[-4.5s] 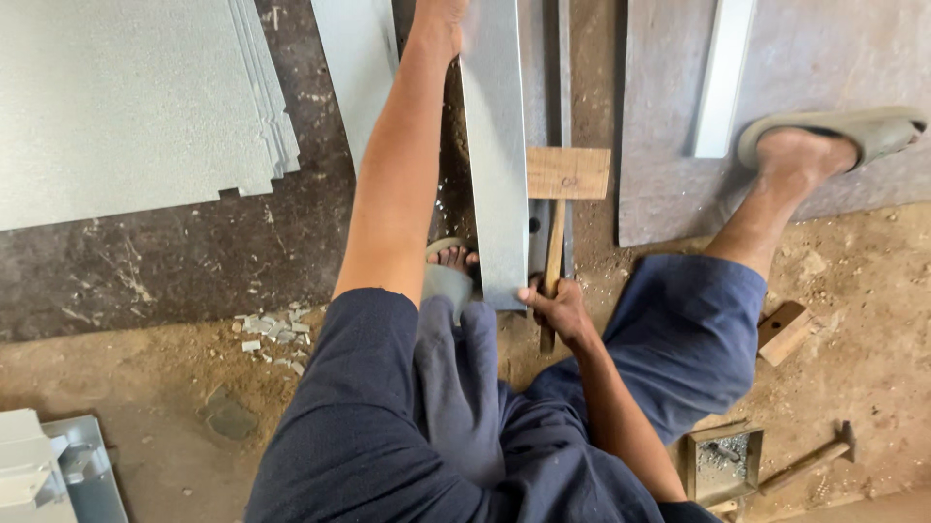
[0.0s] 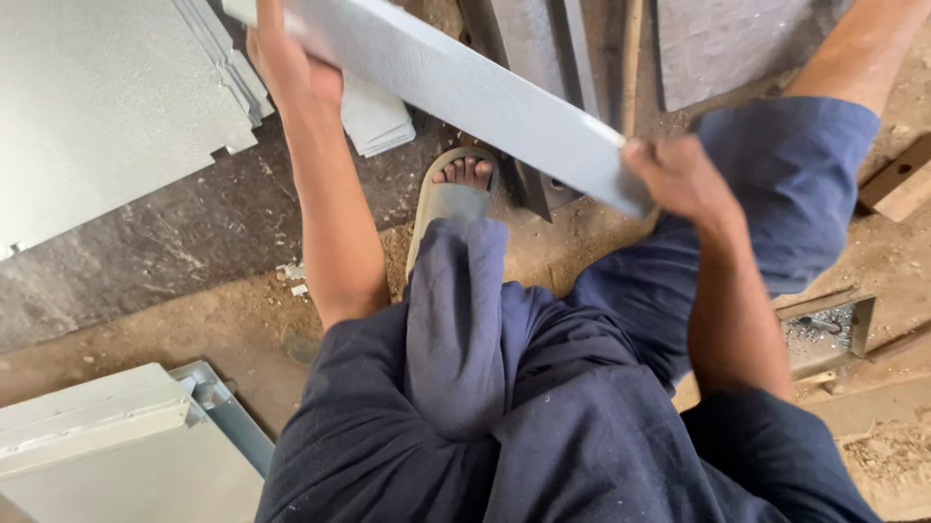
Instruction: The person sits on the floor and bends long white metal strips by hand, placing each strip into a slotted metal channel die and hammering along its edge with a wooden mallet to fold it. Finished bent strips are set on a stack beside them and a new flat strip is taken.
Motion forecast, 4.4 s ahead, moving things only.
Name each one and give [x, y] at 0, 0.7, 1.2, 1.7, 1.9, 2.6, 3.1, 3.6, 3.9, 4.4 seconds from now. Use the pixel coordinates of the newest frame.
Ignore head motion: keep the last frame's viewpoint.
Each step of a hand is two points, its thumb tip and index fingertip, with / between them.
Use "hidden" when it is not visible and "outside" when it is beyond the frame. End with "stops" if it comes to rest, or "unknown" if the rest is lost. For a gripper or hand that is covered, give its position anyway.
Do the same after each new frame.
long white metal strip: [444, 84] [462, 87] [483, 36] [501, 34] [481, 26] outside [473, 9] outside outside [482, 24]
wooden mallet: [633, 44] [633, 44] [633, 44] [633, 44] [633, 44] outside outside outside outside [645, 29]
left hand: outside [304, 38]/[301, 30] outside outside outside [499, 78]/outside [503, 81]/outside [499, 81]/outside [501, 71]/outside [500, 77]/outside
right hand: [627, 144]/[651, 175] [635, 113]/[651, 146] [526, 131]/[539, 106] [544, 81]/[548, 60] [528, 92]/[525, 76] [612, 32]/[628, 32] [613, 57]/[600, 98] outside/[558, 2] [545, 31]/[565, 67] [625, 72]/[607, 105]

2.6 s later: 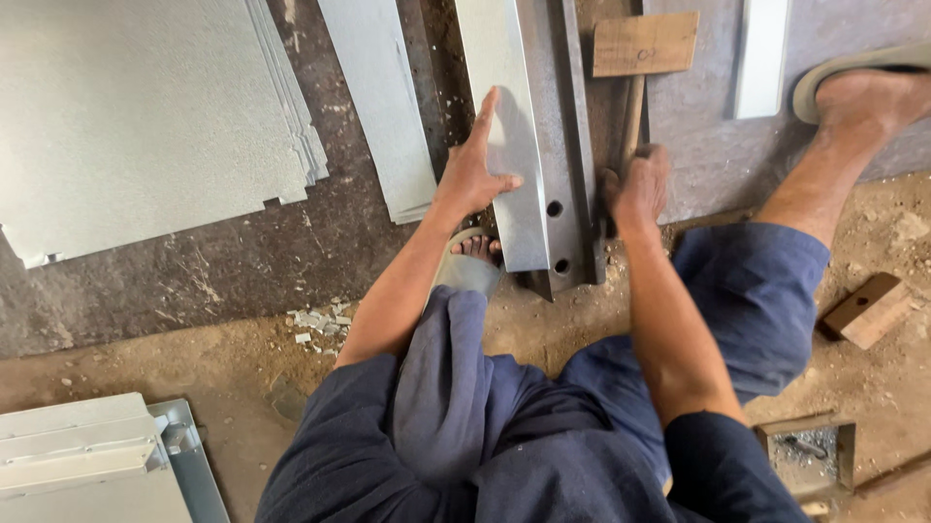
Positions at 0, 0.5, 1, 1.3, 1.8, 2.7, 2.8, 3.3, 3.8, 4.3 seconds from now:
long white metal strip: [498, 87] [509, 134] [505, 126] [509, 126] [514, 145] [518, 182] [520, 189] [514, 173] [513, 139] [510, 134]
wooden mallet: [637, 84] [624, 123] [582, 102] [571, 120] [647, 157] [649, 223] [645, 256] [709, 241] [624, 135] [698, 110]
left hand: [523, 185]/[491, 85] [524, 189]/[493, 94] [521, 188]/[493, 92] [524, 181]/[494, 86] [522, 186]/[493, 100] [517, 184]/[498, 151] [518, 184]/[497, 155] [516, 182]/[498, 126] [521, 187]/[497, 103] [520, 185]/[495, 98]
right hand: [615, 167]/[628, 169] [617, 183]/[605, 212] [574, 107]/[577, 138] [566, 156]/[578, 184] [627, 194]/[610, 217] [621, 300]/[607, 325] [600, 326]/[601, 332] [646, 308]/[620, 313] [601, 220]/[591, 245] [685, 141]/[631, 149]

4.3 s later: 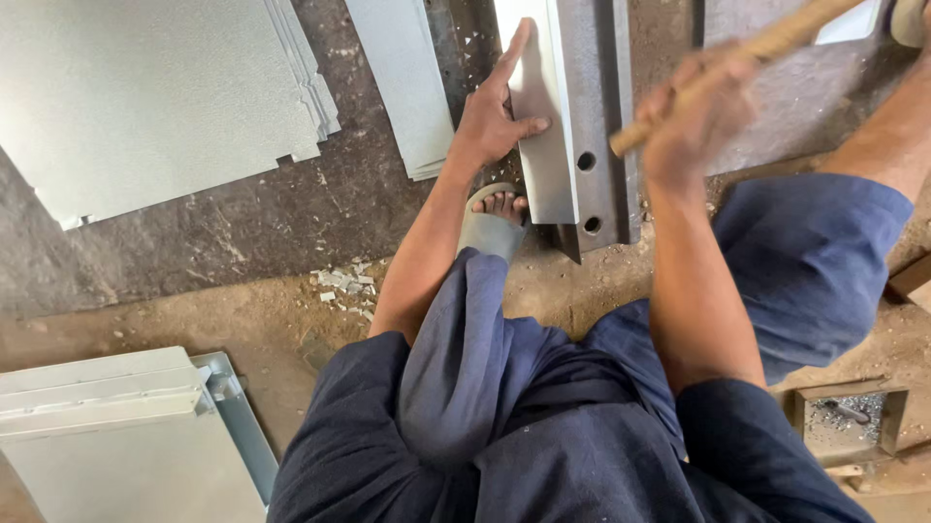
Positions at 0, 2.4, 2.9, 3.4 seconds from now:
long white metal strip: [538, 70] hidden [559, 106] hidden
wooden mallet: [793, 32] [768, 147] [658, 145] [655, 141]
right hand: [752, 72]/[683, 83] [664, 247]/[642, 268] [646, 241]/[634, 266] [654, 245]/[641, 269]

